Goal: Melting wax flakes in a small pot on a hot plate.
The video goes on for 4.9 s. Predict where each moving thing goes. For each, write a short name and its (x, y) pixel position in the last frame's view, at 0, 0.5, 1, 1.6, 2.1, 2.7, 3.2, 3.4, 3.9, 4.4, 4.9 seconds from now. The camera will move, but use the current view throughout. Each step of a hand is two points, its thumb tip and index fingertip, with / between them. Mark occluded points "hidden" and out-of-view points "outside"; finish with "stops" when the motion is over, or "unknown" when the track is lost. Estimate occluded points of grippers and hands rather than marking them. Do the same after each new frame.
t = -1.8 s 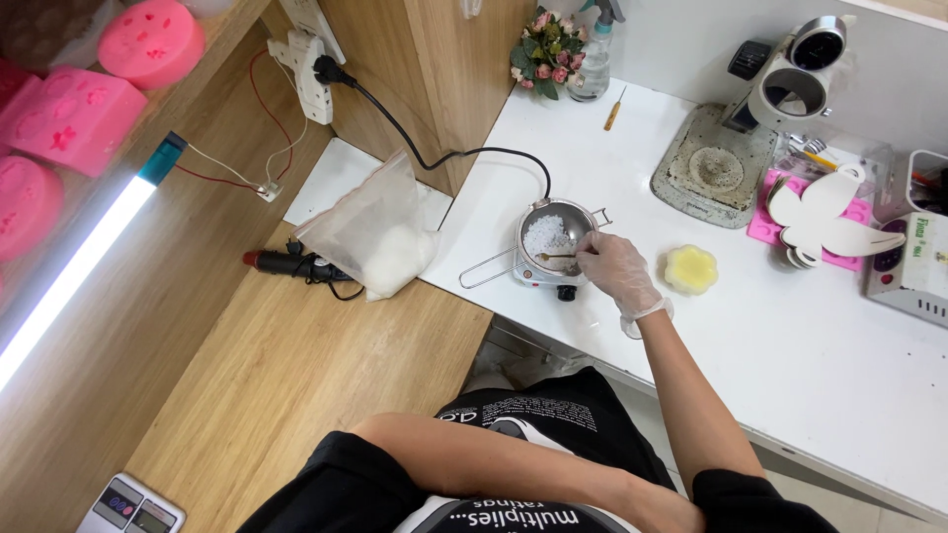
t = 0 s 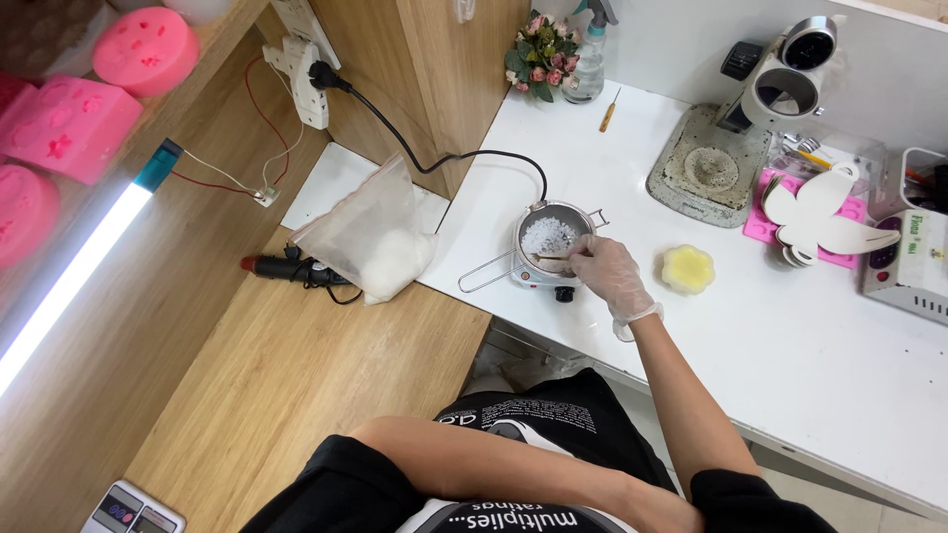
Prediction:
small gold stirring spoon: (555, 258) (576, 247) (589, 249) (588, 241) (575, 238) (568, 260) (583, 261) (559, 257) (582, 235) (591, 242) (564, 245)
right hand: (577, 258)/(573, 261) (588, 254)/(586, 253) (595, 247)/(596, 249) (586, 237)/(587, 237) (577, 235)/(578, 234) (581, 254)/(582, 257) (593, 256)/(593, 257) (576, 259)/(573, 259) (599, 242)/(599, 244) (605, 245)/(605, 244) (580, 251)/(579, 249)

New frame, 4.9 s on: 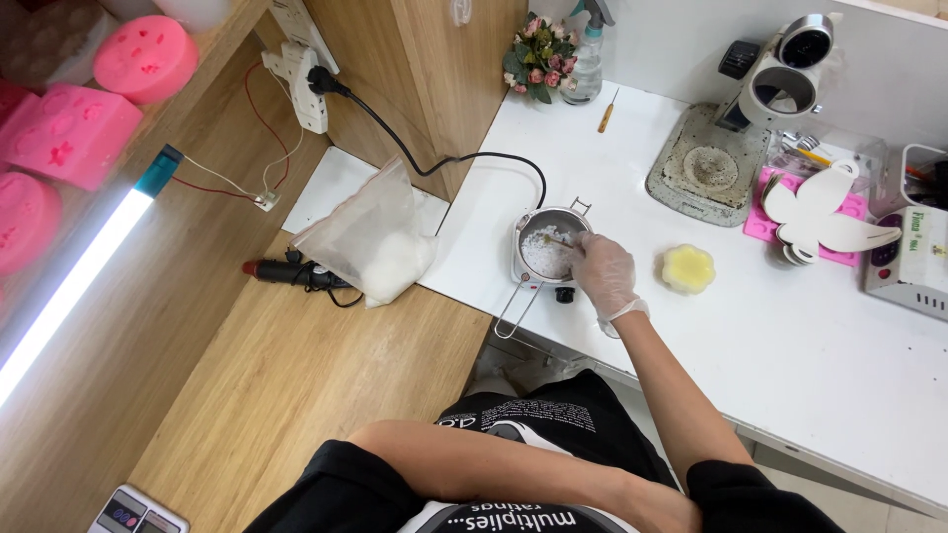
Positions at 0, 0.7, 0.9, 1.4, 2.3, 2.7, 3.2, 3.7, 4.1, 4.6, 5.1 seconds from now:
small gold stirring spoon: (563, 244) (571, 241) (571, 247) (565, 232) (588, 260) (577, 236) (569, 240) (577, 251) (573, 243) (573, 248) (566, 242)
left hand: (704, 529)/(710, 514) (671, 508)/(675, 501) (616, 345)/(616, 329) (533, 311)/(501, 276) (511, 280)/(499, 255) (511, 276)/(495, 254) (524, 280)/(495, 267) (517, 271)/(506, 243) stops
right hand: (579, 250)/(578, 248) (590, 245)/(589, 244) (584, 242)/(583, 239) (584, 244)/(575, 232) (601, 258)/(595, 257) (591, 242)/(590, 244) (589, 241)/(587, 239) (599, 244)/(590, 243) (591, 243)/(581, 241) (592, 240)/(585, 239) (583, 241)/(571, 235)

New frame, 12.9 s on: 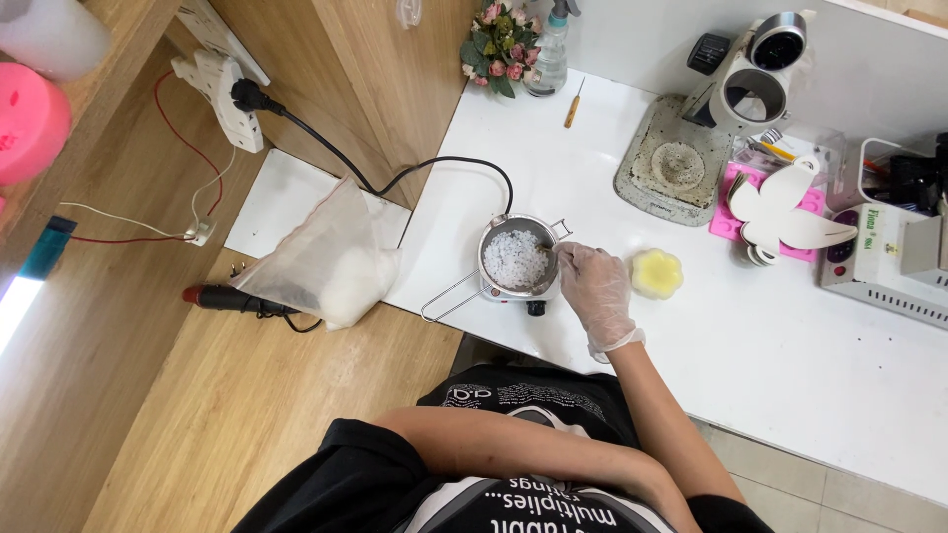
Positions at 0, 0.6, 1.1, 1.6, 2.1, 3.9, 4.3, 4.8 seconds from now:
small gold stirring spoon: (552, 249) (531, 264) (526, 268) (554, 247) (535, 267) (532, 258) (544, 256) (548, 285)
right hand: (559, 256)/(555, 253) (546, 268)/(538, 263) (547, 267)/(536, 267) (561, 258)/(555, 252) (553, 264)/(548, 263) (557, 257)/(550, 253) (565, 270)/(557, 261) (575, 286)/(561, 284)

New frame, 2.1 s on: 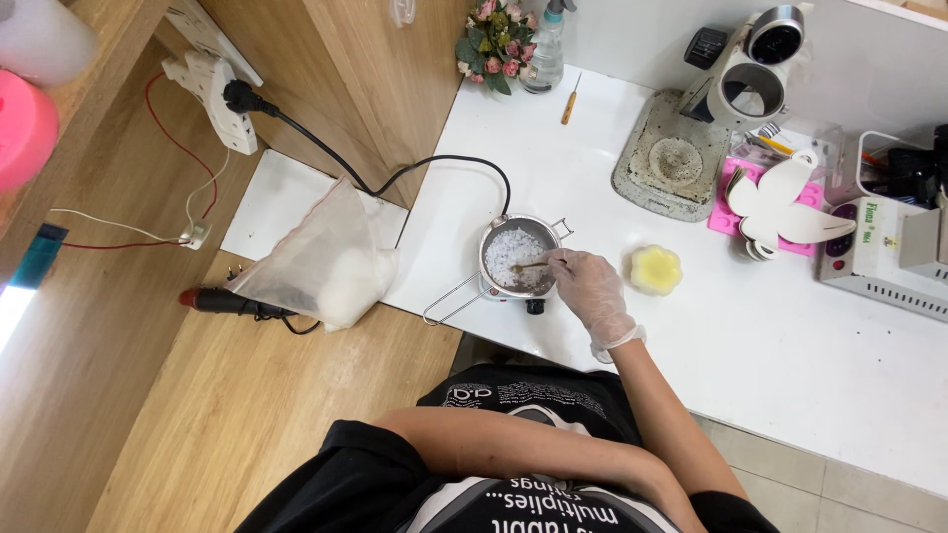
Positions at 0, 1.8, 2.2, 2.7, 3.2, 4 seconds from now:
small gold stirring spoon: (533, 265) (530, 256) (542, 254) (546, 282) (547, 251) (540, 292)
right hand: (551, 262)/(546, 260) (555, 254)/(548, 251) (563, 267)/(555, 259) (573, 283)/(559, 281) (567, 264)/(558, 251) (552, 293)/(546, 294)

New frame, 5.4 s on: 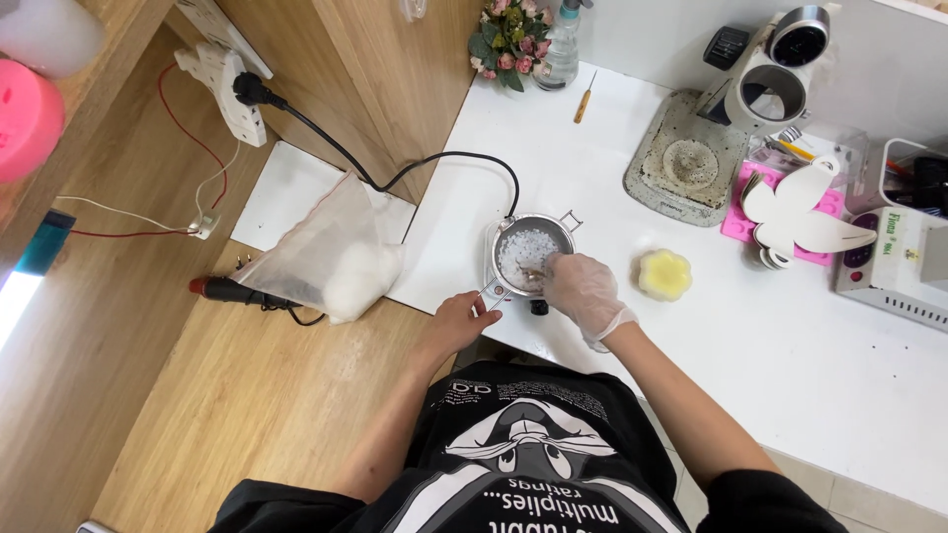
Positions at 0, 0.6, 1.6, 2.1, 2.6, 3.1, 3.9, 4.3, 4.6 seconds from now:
small gold stirring spoon: (535, 272) (543, 272) (571, 254) (534, 273) (546, 268) (555, 279) (554, 256) (549, 241) (548, 262)
right hand: (555, 273)/(561, 275) (561, 270)/(563, 271) (578, 251)/(583, 251) (557, 272)/(560, 274) (566, 264)/(567, 263) (566, 286)/(565, 283) (574, 266)/(571, 262) (568, 252)/(569, 250) (566, 258)/(566, 261)

